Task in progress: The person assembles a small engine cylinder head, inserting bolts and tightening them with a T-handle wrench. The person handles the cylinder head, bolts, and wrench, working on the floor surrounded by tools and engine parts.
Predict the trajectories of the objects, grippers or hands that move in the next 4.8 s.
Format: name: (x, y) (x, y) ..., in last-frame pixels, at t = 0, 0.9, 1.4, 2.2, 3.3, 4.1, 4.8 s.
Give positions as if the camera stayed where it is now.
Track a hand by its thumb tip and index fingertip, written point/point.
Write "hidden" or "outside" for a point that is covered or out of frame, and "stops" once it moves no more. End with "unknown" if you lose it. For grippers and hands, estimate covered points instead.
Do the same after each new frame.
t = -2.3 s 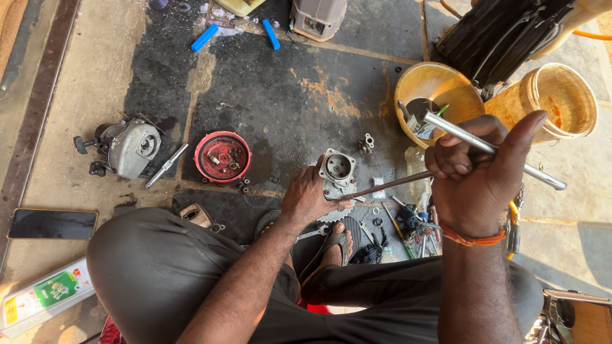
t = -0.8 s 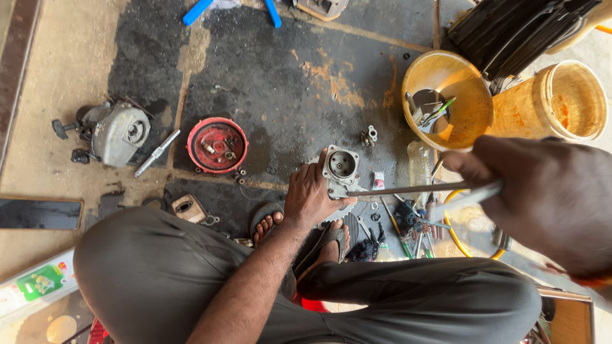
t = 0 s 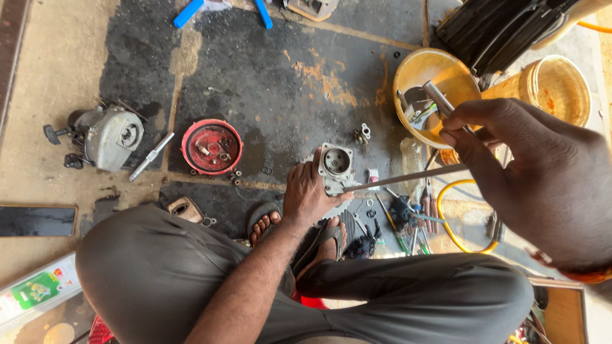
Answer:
steel T-handle socket wrench: (440, 171) (441, 187) (480, 162) (408, 181) (395, 177) (432, 183) (418, 181)
right hand: (457, 139)/(462, 110) (469, 137)/(482, 166) (599, 140)/(504, 146) (502, 138)/(434, 172) (405, 174)/(378, 140) (431, 199)/(457, 137) (446, 126)/(455, 160)

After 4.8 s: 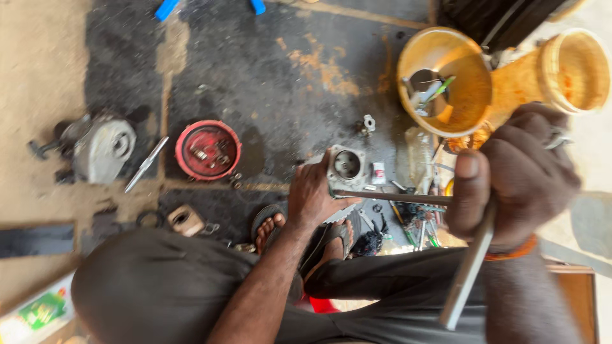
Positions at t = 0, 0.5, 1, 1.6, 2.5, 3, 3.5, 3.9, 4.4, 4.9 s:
steel T-handle socket wrench: (435, 200) (500, 177) (480, 155) (471, 146) (468, 145) (470, 163) (468, 167) (475, 163) (517, 157) (485, 179)
left hand: (359, 203)/(325, 148) (357, 193)/(320, 142) (362, 191)/(321, 141) (362, 194)/(322, 144) (363, 197)/(321, 148) (359, 196)/(321, 144) (360, 206)/(325, 148) (362, 209)/(325, 152) (360, 198)/(322, 146) (362, 198)/(321, 144)
right hand: (468, 143)/(475, 174) outside/(532, 165) outside/(502, 134) (572, 86)/(506, 107) (465, 117)/(443, 74) (507, 146)/(474, 92) (468, 140)/(508, 146) (538, 91)/(539, 147) outside/(567, 141) outside/(516, 178)

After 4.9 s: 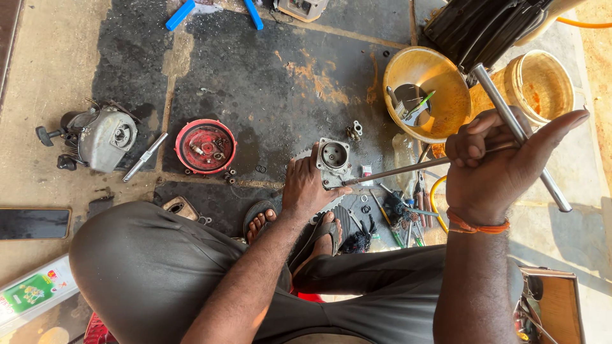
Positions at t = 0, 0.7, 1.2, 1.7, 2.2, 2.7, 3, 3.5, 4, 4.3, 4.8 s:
steel T-handle socket wrench: (454, 159) (441, 168) (439, 174) (437, 161) (418, 167) (418, 168) (420, 168) (428, 154) (453, 141) (461, 135) (463, 134)
left hand: (350, 195)/(312, 143) (352, 199)/(317, 144) (350, 203)/(317, 149) (355, 195)/(317, 144) (354, 192)/(322, 142) (356, 201)/(320, 144) (353, 208)/(321, 150) (351, 199)/(317, 144) stops
right hand: (580, 135)/(480, 156) (430, 191)/(472, 145) (452, 154)/(466, 165) (552, 146)/(440, 139) (521, 135)/(437, 147) (408, 197)/(444, 153) (428, 168)/(440, 163) (551, 126)/(448, 142) (550, 104)/(475, 124) (557, 101)/(482, 125) (564, 96)/(502, 102)

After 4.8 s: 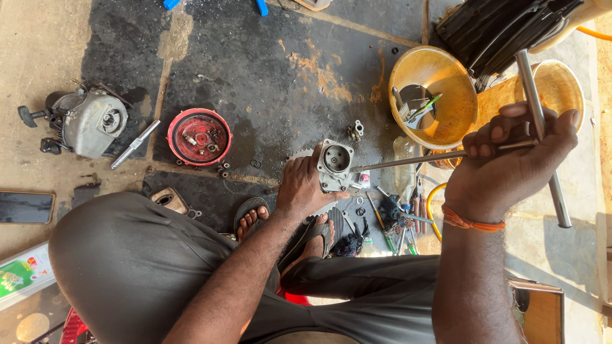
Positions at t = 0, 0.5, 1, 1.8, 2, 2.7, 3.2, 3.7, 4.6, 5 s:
steel T-handle socket wrench: (469, 153) (458, 163) (462, 158) (416, 218) (407, 218) (405, 230) stops
aluminium cylinder head: (336, 165) (336, 167) (336, 168) (317, 179) (320, 183) (320, 183) (320, 183) (328, 182) (330, 180) (333, 178)
small open-end spanner: (349, 222) (349, 222) (349, 222) (349, 222) (349, 222) (349, 222) (349, 220) (357, 219) (347, 203) (324, 227)
left hand: (347, 200)/(318, 143) (345, 205)/(318, 144) (342, 209)/(317, 147) (331, 199)/(285, 171) (316, 213)/(276, 188) (120, 220)/(100, 216) (170, 205)/(101, 181) (310, 187)/(343, 155) (349, 176)/(322, 142) (347, 179)/(327, 150)
right hand: (582, 123)/(514, 122) (455, 163)/(483, 142) (501, 125)/(490, 147) (402, 169)/(383, 190) (388, 183)/(378, 201) (365, 214)/(370, 212) (339, 224)/(346, 218) (356, 215)/(352, 211) (346, 194)/(348, 198) (326, 215)/(316, 215)

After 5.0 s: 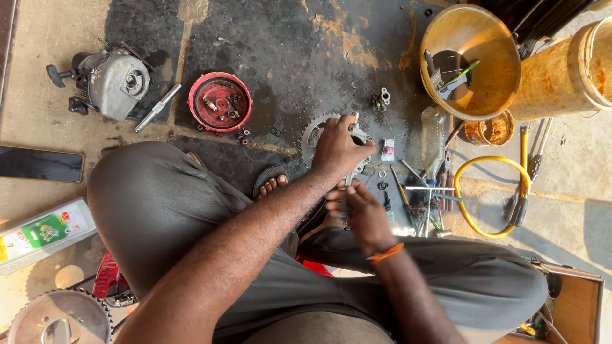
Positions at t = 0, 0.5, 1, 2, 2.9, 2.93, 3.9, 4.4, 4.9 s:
small open-end spanner: (346, 191) (375, 176) (374, 170) (356, 187) (373, 172) (373, 171) (352, 197) (377, 170) (375, 163)
right hand: (347, 184)/(337, 185) (378, 179)/(369, 185) (378, 174)/(368, 180) (358, 185)/(349, 199) (373, 171)/(367, 179) (373, 170)/(367, 177) (351, 203)/(340, 206) (376, 169)/(368, 178) (365, 167)/(369, 179)

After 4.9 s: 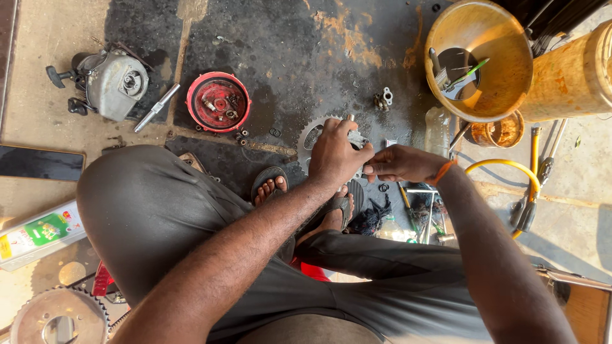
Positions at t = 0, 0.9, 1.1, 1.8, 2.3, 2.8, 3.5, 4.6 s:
aluminium cylinder head: (353, 147) (341, 151) (341, 151) (340, 156) (340, 156) (335, 153) (340, 158) (341, 163)
small open-end spanner: (371, 168) (367, 176) (367, 176) (380, 167) (372, 182) (373, 169) (371, 146) (374, 162)
left hand: (368, 147)/(351, 128) (311, 131)/(323, 97) (311, 178)/(356, 114) (323, 185)/(331, 121) (330, 184)/(344, 125) (325, 183)/(340, 121) (325, 185)/(357, 125) (323, 190)/(358, 131)
right hand: (364, 170)/(368, 182) (349, 176)/(358, 174) (350, 179)/(358, 175) (360, 173)/(363, 157) (352, 178)/(359, 168) (363, 169)/(368, 163) (366, 165)/(361, 152) (363, 176)/(364, 159)

